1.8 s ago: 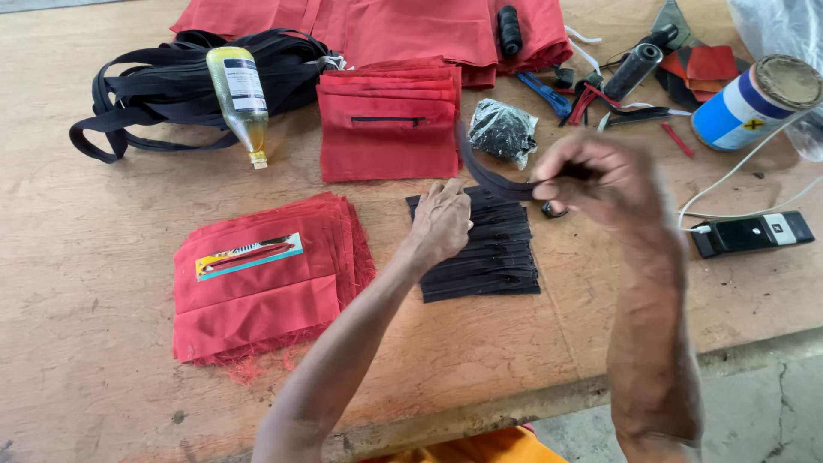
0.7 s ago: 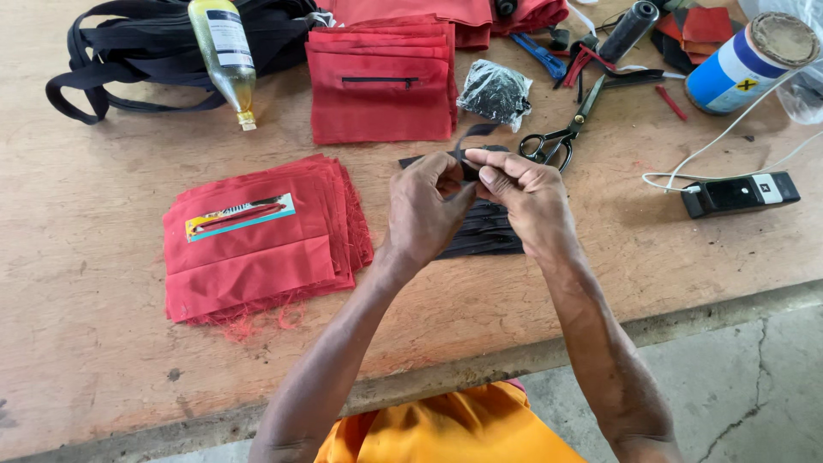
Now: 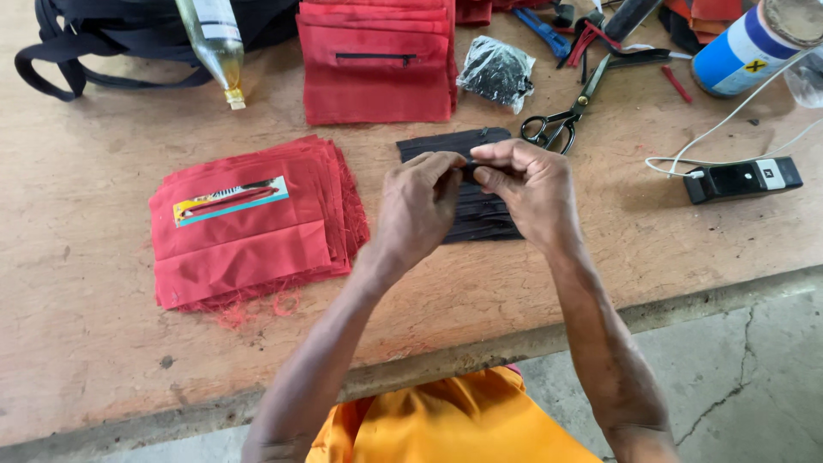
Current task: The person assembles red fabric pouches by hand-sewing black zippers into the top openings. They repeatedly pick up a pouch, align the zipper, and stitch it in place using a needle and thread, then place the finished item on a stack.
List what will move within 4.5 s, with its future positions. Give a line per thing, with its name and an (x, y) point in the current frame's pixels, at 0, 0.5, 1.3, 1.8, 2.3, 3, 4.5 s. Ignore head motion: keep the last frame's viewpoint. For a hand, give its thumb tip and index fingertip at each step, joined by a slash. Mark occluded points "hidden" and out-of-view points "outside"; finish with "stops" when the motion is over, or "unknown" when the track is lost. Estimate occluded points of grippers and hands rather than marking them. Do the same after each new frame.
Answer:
black zipper: (468, 168) (400, 280) (423, 280) (417, 281) (413, 283) (406, 314) (406, 314)
red fabric pouch panel with slit: (238, 229) (238, 229) (238, 229) (238, 229) (238, 229) (238, 229) (241, 270)
left hand: (455, 170)/(461, 158) (372, 293)/(383, 279) (404, 283)/(415, 271) (402, 282)/(406, 273) (374, 289)/(379, 276) (313, 251)/(291, 208) (148, 271)/(153, 234)
right hand: (470, 169)/(468, 152) (409, 268)/(407, 254) (439, 276)/(447, 258) (448, 272)/(449, 260) (451, 273)/(447, 259) (354, 249)/(344, 240) (304, 200)/(293, 199)

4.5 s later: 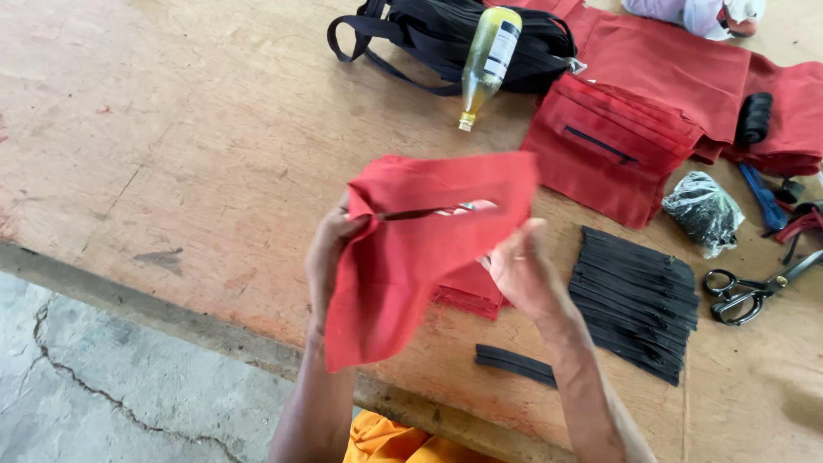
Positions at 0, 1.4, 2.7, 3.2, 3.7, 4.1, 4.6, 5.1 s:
red fabric pouch panel with slit: (414, 244) (544, 402) (519, 403) (518, 403) (521, 407) (521, 401) stops
left hand: (368, 216)/(382, 186) (491, 366)/(499, 356) (466, 363)/(449, 344) (466, 362)/(450, 343) (471, 366)/(473, 357) (473, 356)/(461, 349) stops
right hand: (518, 216)/(485, 204) (622, 405)/(624, 392) (586, 392)/(597, 388) (583, 391)/(595, 387) (585, 390)/(595, 386) (586, 386)/(596, 381) (585, 379)/(595, 376) (584, 379)/(594, 377)

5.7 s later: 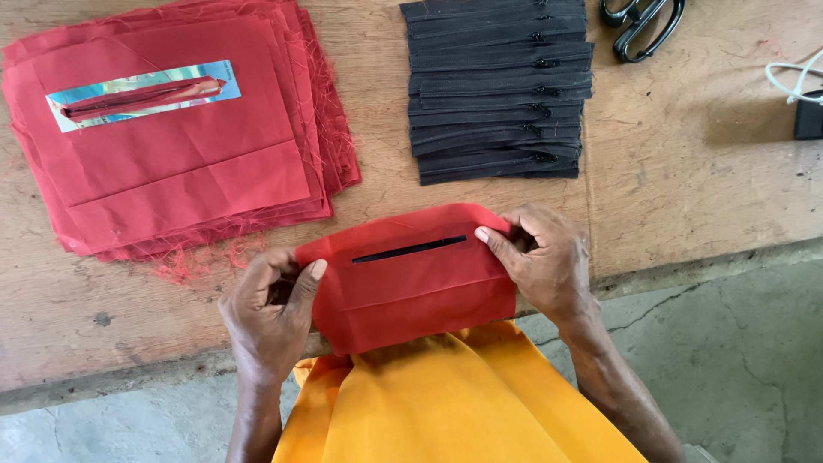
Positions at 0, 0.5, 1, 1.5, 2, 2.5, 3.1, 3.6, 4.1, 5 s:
black zipper: (409, 250) (409, 250) (409, 250) (409, 250) (403, 244) (397, 243) (393, 247) (394, 248) (396, 253) (388, 255)
left hand: (319, 264)/(300, 260) (319, 263)/(323, 253) (340, 260)/(340, 240) (341, 258)/(341, 239) (340, 259)/(341, 239) (340, 262)/(338, 244) (340, 268)/(335, 247) (345, 274)/(347, 246) (350, 274)/(345, 242) (353, 273)/(350, 246)
right hand: (483, 234)/(501, 231) (480, 233)/(505, 217) (483, 234)/(507, 209) (487, 237)/(512, 209) (444, 253)/(444, 245) (424, 249)/(421, 239) (426, 250)/(421, 240) (423, 252)/(421, 239) (424, 252)/(421, 239) (418, 255)/(410, 245)

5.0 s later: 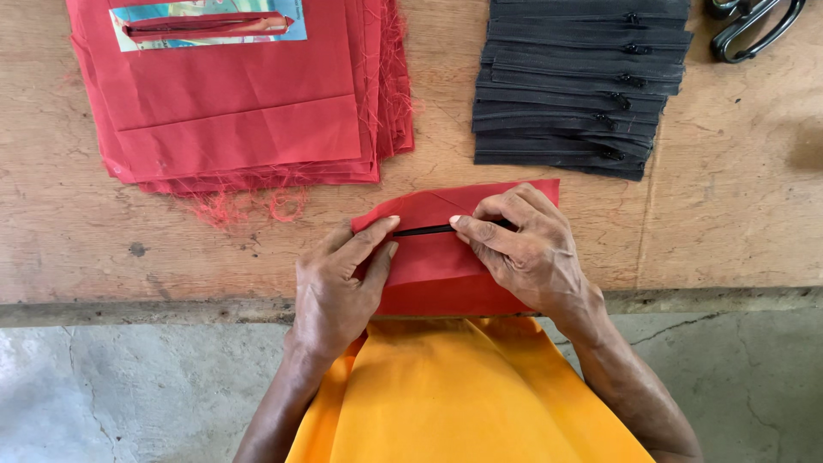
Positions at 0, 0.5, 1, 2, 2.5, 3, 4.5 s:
black zipper: (440, 229) (444, 231) (443, 231) (442, 229) (440, 230) (436, 229) (421, 230)
red fabric pouch panel with slit: (447, 253) (445, 255) (447, 256) (448, 255) (446, 255) (443, 253) (429, 257)
right hand: (460, 236)/(455, 225) (466, 237)/(460, 221) (465, 238)/(461, 221) (467, 235)/(462, 219) (459, 230)/(455, 217) (453, 235)/(454, 225) (435, 235)/(429, 223)

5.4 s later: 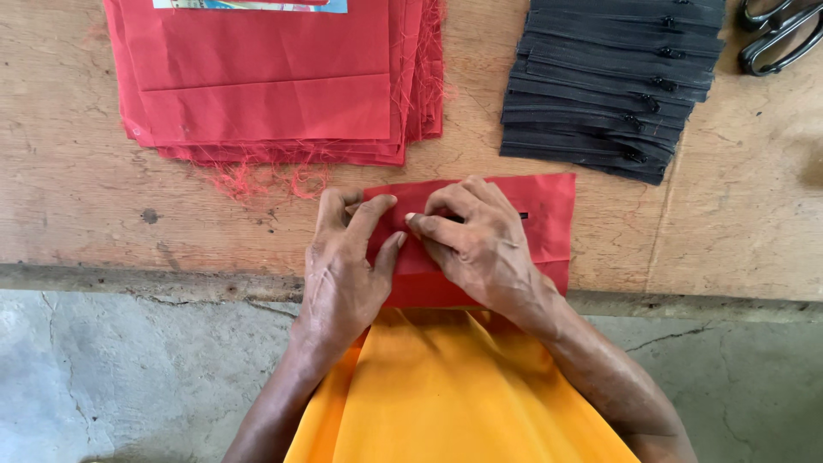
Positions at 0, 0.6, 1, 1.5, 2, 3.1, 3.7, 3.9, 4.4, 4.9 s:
black zipper: (457, 219) (468, 215) (476, 213) (523, 201) (512, 211) (595, 223) (672, 328) (661, 271) outside outside
red fabric pouch panel with slit: (450, 257) (487, 245) (480, 244) (524, 248) (519, 265) (642, 275) (704, 384) (680, 310) (665, 6) outside
left hand: (399, 238)/(389, 197) (468, 231)/(487, 213) (377, 220)/(375, 218) (498, 218)/(510, 189) (533, 215)/(532, 203) (577, 256)/(606, 223) (575, 316)/(619, 301) (549, 271)/(562, 250) outside outside
right hand: (423, 238)/(413, 221) (504, 226)/(499, 212) (554, 221)/(556, 209) (582, 252)/(657, 168) (533, 210)/(538, 193) (652, 215)/(667, 194) (748, 320)/(779, 303) (750, 261)/(766, 247) outside outside

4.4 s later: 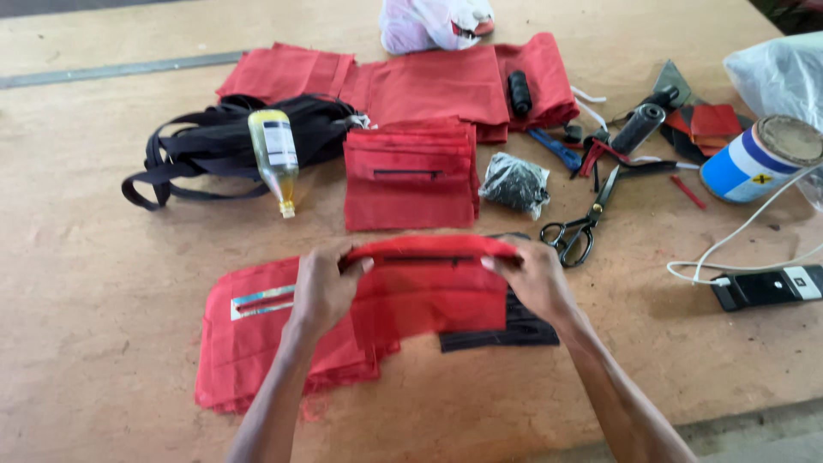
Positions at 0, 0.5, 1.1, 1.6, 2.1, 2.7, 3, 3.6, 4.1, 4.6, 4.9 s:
black zipper: (427, 260) (418, 170) (415, 168) (411, 161) stops
red fabric pouch panel with slit: (428, 286) (419, 190) (415, 189) (408, 176) stops
black zipper: hidden hidden hidden hidden (492, 258) (504, 257) (527, 239) (500, 230) (500, 249) (521, 238) (502, 265)
left hand: (368, 261)/(362, 253) (372, 175)/(365, 170) (372, 205)/(374, 179) (447, 240)/(453, 226) (483, 267)/(489, 251) (481, 272)/(480, 245) (482, 267)/(487, 239) (505, 277)/(501, 240) (506, 262)/(503, 251) (495, 280)/(494, 275) (509, 291)/(497, 253)
right hand: (487, 263)/(490, 252) (455, 172)/(460, 164) (451, 171)/(466, 142) (489, 228)/(481, 226) (500, 271)/(498, 255) (541, 266)/(548, 250) (538, 237)/(534, 229) (542, 239)/(536, 235) (556, 264)/(542, 255) (541, 249)/(531, 222) (512, 266)/(512, 238)

